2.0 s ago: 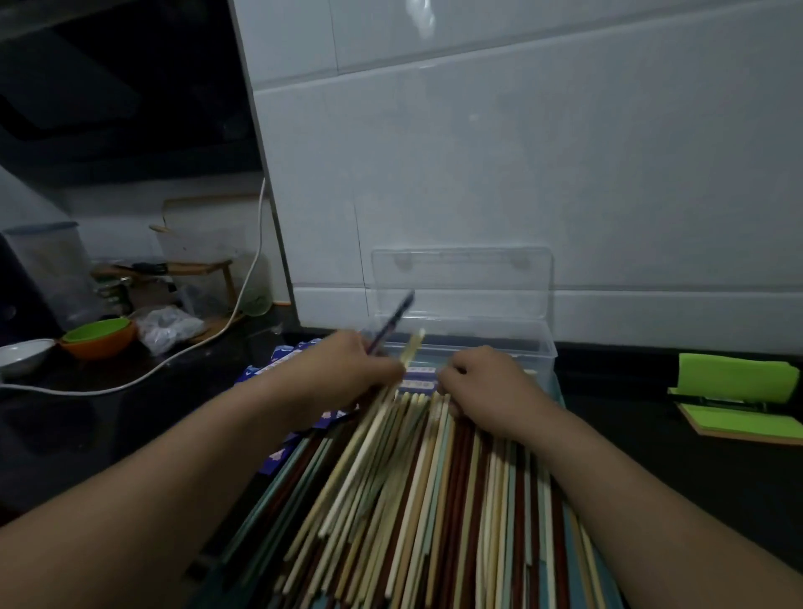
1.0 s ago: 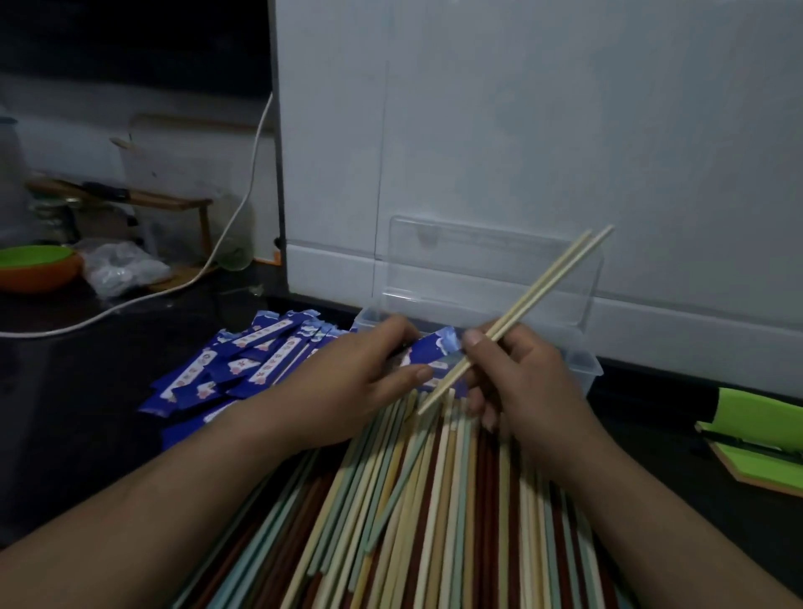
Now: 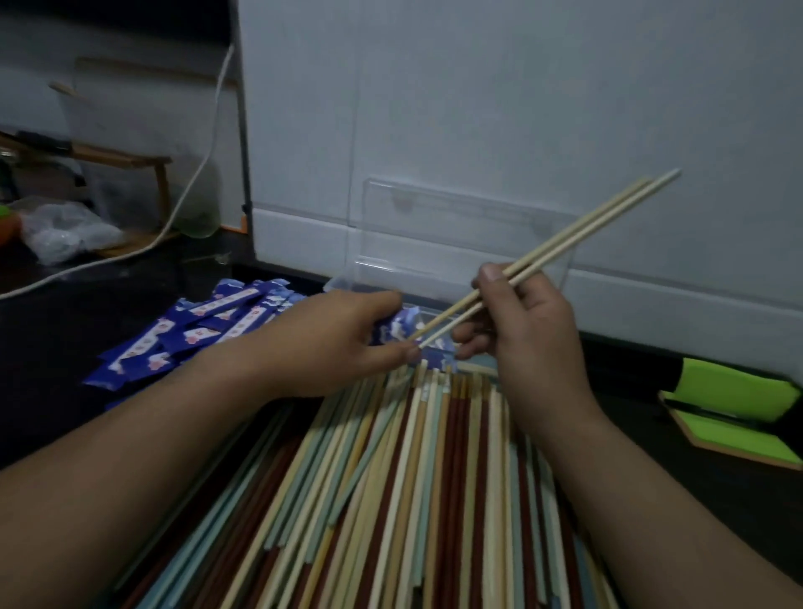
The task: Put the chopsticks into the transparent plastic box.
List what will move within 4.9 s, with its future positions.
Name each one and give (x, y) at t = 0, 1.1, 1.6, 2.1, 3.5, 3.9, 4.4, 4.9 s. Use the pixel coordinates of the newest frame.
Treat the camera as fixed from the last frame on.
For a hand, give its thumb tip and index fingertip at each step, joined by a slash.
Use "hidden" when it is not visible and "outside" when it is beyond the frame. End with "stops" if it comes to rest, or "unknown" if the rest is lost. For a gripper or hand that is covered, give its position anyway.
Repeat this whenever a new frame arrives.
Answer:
pair of pale wooden chopsticks: (542, 257) (570, 198) (487, 221) (418, 251) (390, 261) (460, 269) (459, 341) (459, 341)
blue paper chopstick sleeve: (391, 328) (409, 281) (400, 280) (395, 274) (383, 273) (421, 270) (387, 330) (387, 330)
left hand: (420, 352)/(381, 340) (429, 292)/(411, 292) (420, 285)/(414, 286) (407, 277)/(386, 286) (384, 262)/(375, 271) (368, 238)/(368, 191) (370, 254)/(376, 237) (391, 268)/(396, 265)
right hand: (489, 269)/(479, 286) (508, 200)/(509, 215) (419, 214)/(429, 250) (526, 162)/(500, 196) (415, 240)/(423, 250) (485, 262)/(492, 270) (396, 290)/(396, 304) (420, 288)/(418, 292)

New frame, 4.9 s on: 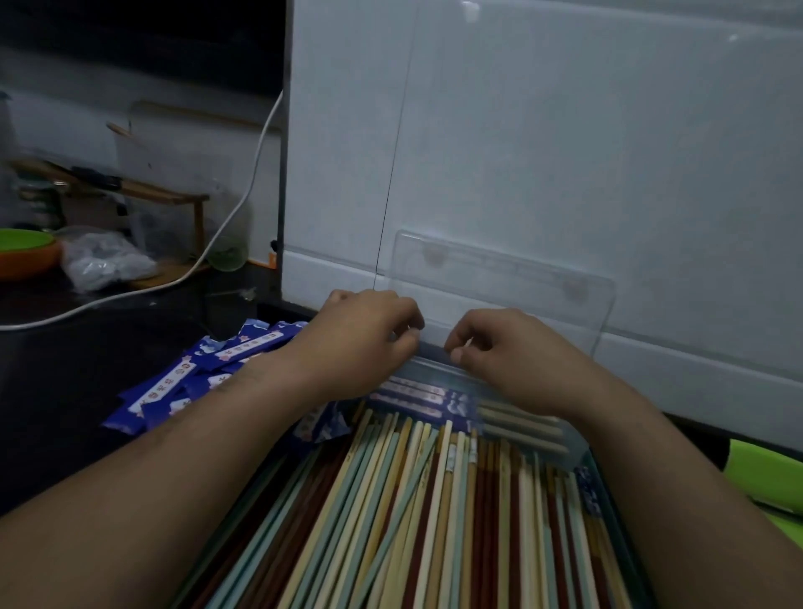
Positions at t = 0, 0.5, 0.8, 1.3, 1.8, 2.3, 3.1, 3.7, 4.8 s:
tan chopstick with a white band: (444, 521) (444, 521) (444, 521) (444, 521) (463, 591) (476, 585) outside outside outside
left hand: (420, 324)/(425, 320) (437, 319)/(440, 300) (420, 345)/(413, 345) (430, 487)/(397, 494) (450, 455)/(436, 466) (443, 404)/(433, 405) (437, 334)/(430, 331) (430, 330)/(426, 338) (423, 344)/(409, 349)
right hand: (449, 346)/(446, 350) (454, 323)/(449, 326) (477, 361)/(471, 362) (443, 459)/(469, 468) (470, 390)/(459, 419) (444, 441)/(472, 467) (402, 464)/(397, 440) (361, 591)/(343, 567) outside/(336, 594)

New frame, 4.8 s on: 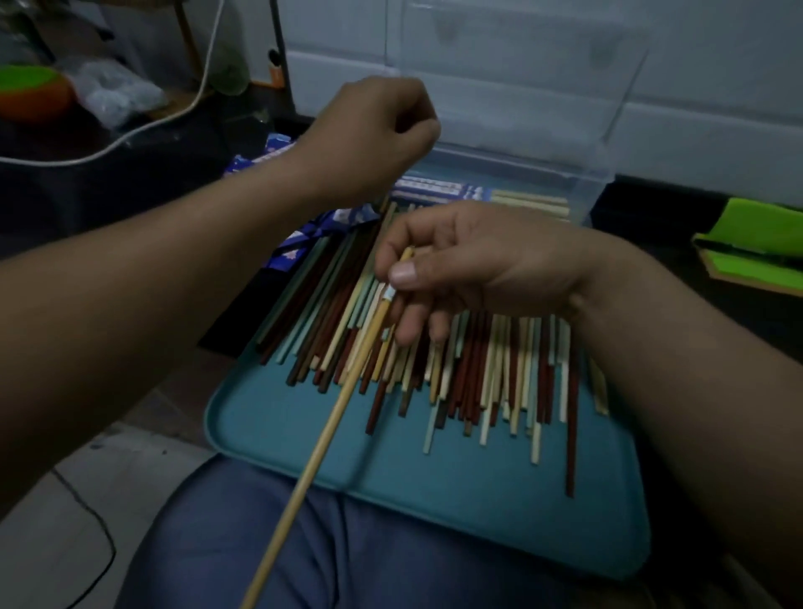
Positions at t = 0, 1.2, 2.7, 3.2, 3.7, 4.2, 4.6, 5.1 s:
tan chopstick with a white band: (329, 433) (302, 449) (362, 388) (405, 266) (444, 311) (444, 311) hidden hidden
left hand: (434, 117)/(422, 130) (481, 105)/(474, 116) (455, 111)/(447, 126) (439, 225)/(391, 245) (427, 263)/(394, 271) (423, 259)/(393, 260) (417, 275)/(404, 272) (418, 277)/(408, 250)
right hand: (392, 281)/(380, 276) (328, 316)/(315, 312) (371, 237)/(360, 244) (473, 169)/(461, 179) (467, 176)/(467, 194) (448, 203)/(456, 221) (422, 233)/(431, 244) (451, 236)/(441, 262)

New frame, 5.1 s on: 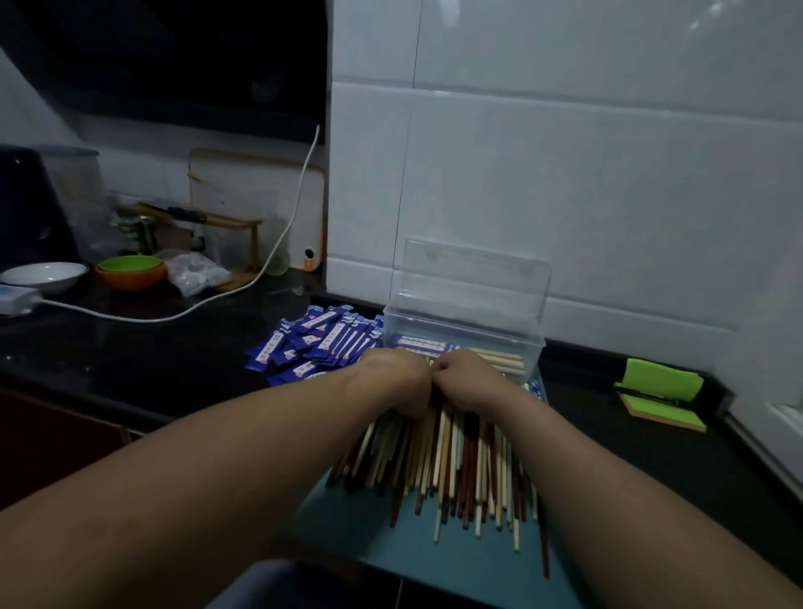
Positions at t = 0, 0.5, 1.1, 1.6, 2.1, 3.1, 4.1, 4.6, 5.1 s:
pair of mint green chopsticks: hidden (406, 383) (439, 326) (441, 350) (454, 329) (473, 318) (454, 322) (470, 317) hidden
blue paper chopstick sleeve: hidden hidden hidden hidden (410, 333) (427, 335) (444, 324) (446, 322) (429, 337)
left hand: (419, 408)/(411, 389) (418, 380)/(415, 387) (385, 321)/(389, 329) (344, 323)/(334, 328) (407, 335)/(404, 348) (431, 343)/(428, 341) (445, 322)/(442, 325) (406, 291)/(405, 281) (414, 361)/(406, 361)
right hand: (441, 380)/(435, 397) (410, 346)/(410, 376) (419, 322)/(417, 338) (433, 333)/(429, 357) (443, 315)/(436, 336) (470, 302)/(457, 317) (458, 314)/(455, 319) (474, 314)/(478, 322) (452, 321)/(452, 337)

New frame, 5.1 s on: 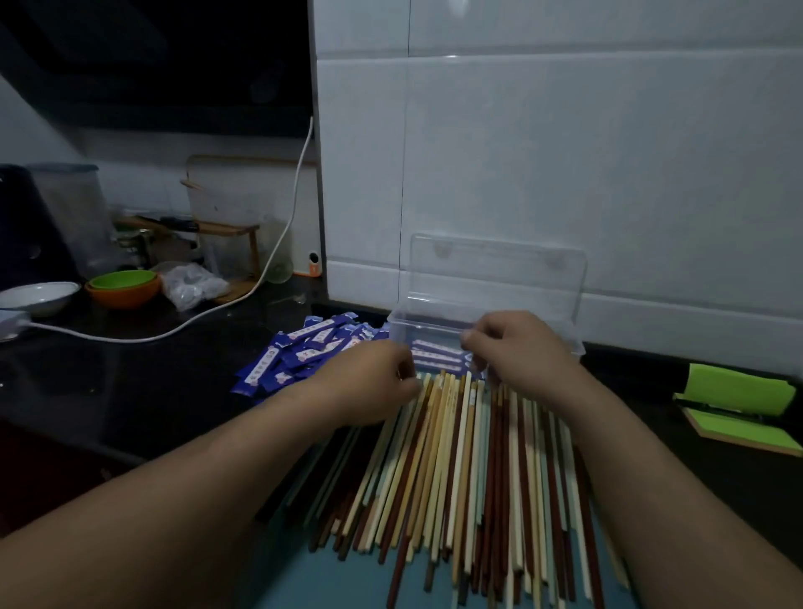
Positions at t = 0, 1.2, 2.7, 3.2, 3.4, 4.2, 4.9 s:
pair of cream chopsticks: hidden (448, 438) (478, 344) (448, 331) (475, 334) (493, 322) (515, 312)
blue paper chopstick sleeve: hidden hidden hidden hidden hidden (404, 321) (417, 336)
left hand: (423, 379)/(413, 380) (471, 381)/(453, 389) (441, 375)/(447, 403) (418, 359)/(422, 381) (367, 331)/(363, 336) (402, 329)/(401, 337) (427, 341)/(422, 340)
right hand: (466, 330)/(467, 348) (474, 371)/(489, 398) (478, 324)/(463, 343) (413, 346)/(415, 357) (444, 341)/(444, 354) (463, 325)/(457, 340) (486, 312)/(476, 331)

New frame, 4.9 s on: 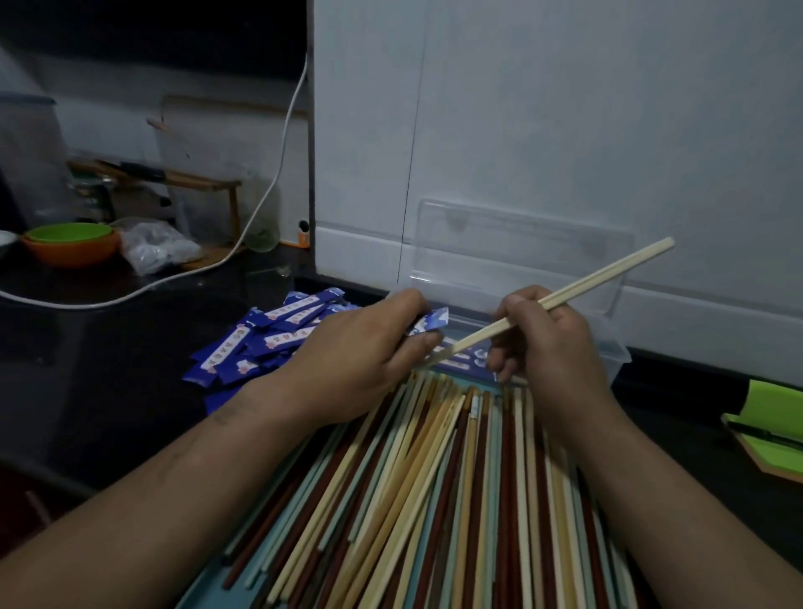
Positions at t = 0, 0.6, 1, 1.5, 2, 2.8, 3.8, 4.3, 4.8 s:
pair of cream chopsticks: (550, 303) (578, 295) (582, 292) (504, 311) (454, 325) (464, 292) (511, 361) hidden hidden
blue paper chopstick sleeve: (423, 324) (419, 331) (421, 330) (435, 335) (427, 330) (425, 294) (447, 347) stops
left hand: (436, 332)/(427, 330) (434, 342)/(422, 329) (434, 338)/(427, 320) (445, 351)/(436, 325) (441, 345)/(427, 329) (432, 320)/(422, 255) (394, 300)/(394, 269) (461, 399)/(433, 400) (453, 400)/(425, 408)
right hand: (514, 300)/(498, 323) (553, 289)/(540, 308) (554, 283)/(540, 302) (471, 302)/(448, 323) (497, 285)/(466, 308) (538, 279)/(525, 280) (562, 294)/(549, 280) (448, 391)/(462, 378) (470, 391)/(480, 400)

